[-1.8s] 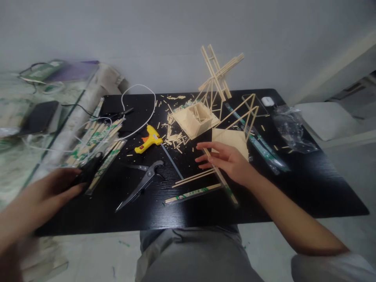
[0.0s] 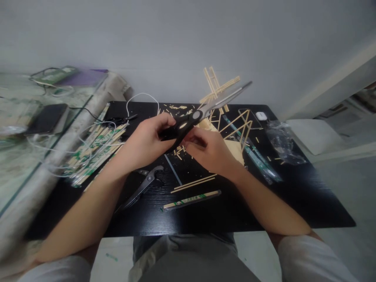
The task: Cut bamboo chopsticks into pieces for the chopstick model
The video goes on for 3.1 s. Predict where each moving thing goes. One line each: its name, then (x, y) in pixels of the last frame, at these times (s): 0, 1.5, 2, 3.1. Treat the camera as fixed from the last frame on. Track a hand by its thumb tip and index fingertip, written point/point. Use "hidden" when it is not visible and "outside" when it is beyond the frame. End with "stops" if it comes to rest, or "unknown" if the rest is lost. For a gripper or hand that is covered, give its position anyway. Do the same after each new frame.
black-handled scissors: (197, 114) (193, 100) (194, 97) (159, 71)
clear and green chopstick wrapper: hidden (204, 159) (206, 157) (192, 117)
left hand: (183, 140)/(174, 135) (182, 136)/(174, 128) (183, 136)/(172, 126) (166, 114)/(156, 111)
right hand: (185, 144)/(184, 146) (188, 143)/(188, 153) (187, 143)/(187, 150) (199, 126)/(196, 135)

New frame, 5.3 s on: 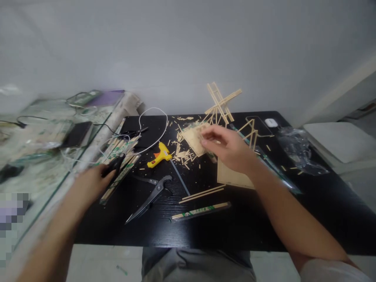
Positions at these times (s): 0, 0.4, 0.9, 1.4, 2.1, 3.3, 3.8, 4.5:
clear and green chopstick wrapper: hidden (198, 162) (193, 158) (191, 163) (191, 166) (289, 135) hidden hidden
bamboo chopstick: hidden hidden hidden hidden hidden (153, 134) (201, 162) (222, 157)
bamboo chopstick: hidden hidden hidden hidden hidden (145, 139) (197, 170) (184, 169)
right hand: (201, 141)/(198, 138) (195, 149)/(191, 132) (195, 151)/(183, 137) (187, 157)/(188, 152) (188, 161)/(191, 161) (283, 141)/(284, 147) (247, 162)/(243, 158) (236, 169)/(244, 167)

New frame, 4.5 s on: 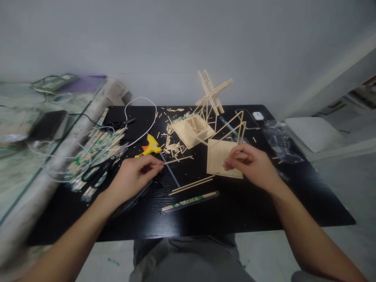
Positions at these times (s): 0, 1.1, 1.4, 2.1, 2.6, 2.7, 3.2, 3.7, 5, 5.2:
dark gray cutting pliers: (141, 194) (143, 184) (135, 180) (181, 122) (186, 125) (186, 126) stops
bamboo chopstick: (211, 149) (200, 125) (200, 125) (207, 120) (208, 126) (208, 127) hidden hidden hidden hidden
bamboo chopstick: (173, 161) (184, 183) stops
left hand: (162, 167)/(162, 167) (139, 198)/(135, 172) (120, 192)/(123, 179) (168, 138)/(167, 124) (171, 141)/(170, 132) (171, 141)/(170, 132) (174, 141)/(171, 137) (169, 141)/(169, 136) (167, 144)/(173, 136) (166, 144)/(172, 136)
right hand: (225, 160)/(232, 158) (202, 115)/(199, 124) (198, 123)/(193, 126) (203, 117)/(203, 121) (201, 121)/(202, 127) (201, 121)/(201, 128) (200, 122)/(202, 129) (197, 123)/(202, 126) (199, 126)/(201, 132) (199, 125)/(200, 132)

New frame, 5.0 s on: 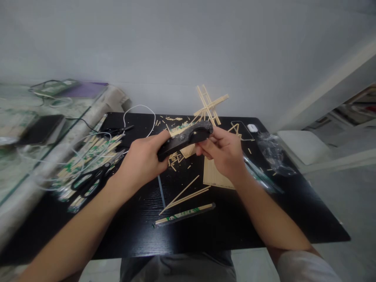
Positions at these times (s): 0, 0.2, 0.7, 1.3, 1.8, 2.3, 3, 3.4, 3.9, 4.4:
dark gray cutting pliers: (184, 139) (184, 139) (183, 142) (183, 138) (182, 144) (184, 139) (182, 140) (183, 139) (164, 146) (168, 148)
bamboo chopstick: hidden hidden hidden hidden hidden hidden hidden hidden (192, 138) (183, 149)
left hand: (165, 153)/(171, 145) (164, 153)/(170, 145) (163, 155)/(172, 145) (162, 153)/(168, 147) (161, 156)/(172, 148) (161, 154)/(170, 146) (162, 154)/(170, 145) (162, 154)/(166, 149) (148, 154)/(150, 151) (151, 154)/(154, 149)
right hand: (197, 137)/(199, 143) (198, 137)/(198, 143) (200, 141)/(196, 150) (196, 137)/(194, 145) (198, 144)/(199, 157) (196, 140)/(193, 144) (195, 139)/(193, 148) (195, 138)/(193, 145) (189, 143)/(187, 142) (182, 151)/(178, 147)

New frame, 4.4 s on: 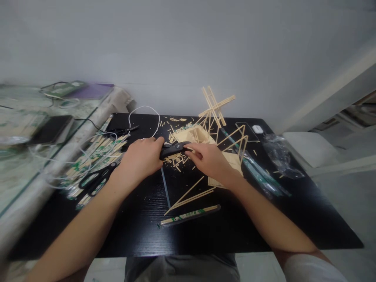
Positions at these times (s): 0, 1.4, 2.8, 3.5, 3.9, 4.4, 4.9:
dark gray cutting pliers: (172, 149) (170, 137) (105, 97) (148, 98) (167, 101) (183, 121) (169, 144)
bamboo chopstick: (188, 150) (184, 141) (155, 127) (164, 150) (172, 150) (179, 164) (179, 165)
trimmed bamboo stick: (195, 196) (195, 196) (195, 196) (190, 201) (190, 161) (182, 162) (181, 166)
left hand: (156, 154)/(159, 150) (171, 145)/(158, 149) (145, 114)/(143, 114) (161, 129)/(153, 132) (173, 135)/(166, 139) (182, 147)/(177, 147) (179, 162)/(177, 158)
right hand: (186, 152)/(182, 148) (195, 142)/(188, 142) (193, 155)/(198, 157) (195, 194)/(192, 201) (187, 161)/(191, 158) (176, 168)/(178, 166) (176, 169)/(171, 170)

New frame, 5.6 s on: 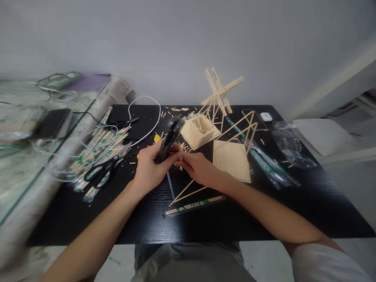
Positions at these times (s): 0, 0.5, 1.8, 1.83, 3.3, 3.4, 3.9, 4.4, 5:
dark gray cutting pliers: (169, 139) (167, 142) (153, 147) (152, 149) (163, 156) (163, 156) (157, 134) (179, 158) (177, 157)
bamboo chopstick: (180, 159) (179, 159) (178, 158) (178, 158) (179, 161) (179, 161) (191, 152) (189, 154) (188, 156)
trimmed bamboo stick: (182, 161) (181, 162) (181, 163) (181, 163) (181, 165) (181, 165) (201, 157) (200, 181) (200, 181)
left hand: (181, 153)/(178, 151) (178, 155)/(177, 153) (155, 158)/(156, 143) (153, 159)/(154, 143) (143, 169)/(149, 157) (140, 169)/(148, 159) (148, 144)/(150, 136) (180, 164)/(170, 167) (179, 161)/(167, 169)
right hand: (176, 162)/(175, 165) (176, 164)/(175, 166) (174, 162)/(174, 167) (173, 162)/(174, 167) (174, 161)/(172, 163) (175, 162)/(172, 164) (191, 146)/(190, 147) (198, 163)/(199, 163) (187, 165)/(184, 148)

